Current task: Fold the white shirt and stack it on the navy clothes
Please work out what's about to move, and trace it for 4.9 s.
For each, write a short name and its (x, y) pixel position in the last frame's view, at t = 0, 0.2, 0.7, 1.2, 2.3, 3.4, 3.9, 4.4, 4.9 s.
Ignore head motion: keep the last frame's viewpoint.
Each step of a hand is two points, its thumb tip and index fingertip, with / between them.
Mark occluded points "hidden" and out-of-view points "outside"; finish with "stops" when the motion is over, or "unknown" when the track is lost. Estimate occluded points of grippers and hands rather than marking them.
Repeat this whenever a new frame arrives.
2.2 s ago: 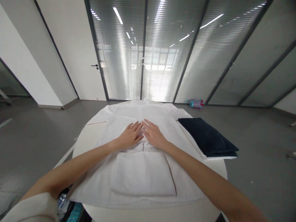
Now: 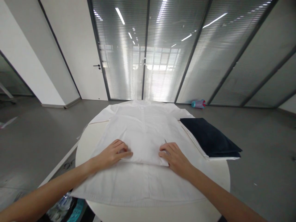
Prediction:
folded white shirt: (145, 147) (145, 144) (146, 145) (147, 148) (211, 123) (211, 130) stops
left hand: (124, 151)/(133, 153) (126, 151)/(135, 151) (143, 144)/(148, 135) (139, 153)/(142, 135) (184, 111)/(185, 104) (133, 119)/(130, 114) (109, 113)/(106, 114) (98, 114)/(95, 113) (131, 114)/(128, 110)
right hand: (168, 155)/(159, 156) (170, 154)/(160, 152) (153, 138)/(143, 138) (151, 147)/(153, 135) (231, 130)/(240, 126) (161, 127)/(160, 122) (153, 133)/(153, 127) (153, 130)/(154, 126) (155, 113)/(160, 111)

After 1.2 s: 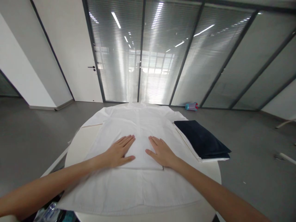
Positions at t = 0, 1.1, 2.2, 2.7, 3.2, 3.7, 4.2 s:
folded white shirt: (141, 152) (202, 126) (203, 132) stops
left hand: (134, 157)/(136, 139) (177, 114)/(179, 107) (128, 122)/(125, 117) (103, 115)/(100, 117) (91, 116)/(88, 116) (126, 117)/(123, 113) (121, 117)/(119, 113)
right hand: (146, 150)/(148, 138) (220, 132)/(228, 129) (155, 130)/(154, 125) (148, 136)/(148, 130) (148, 133)/(149, 129) (150, 115)/(155, 113) (165, 114)/(165, 112)

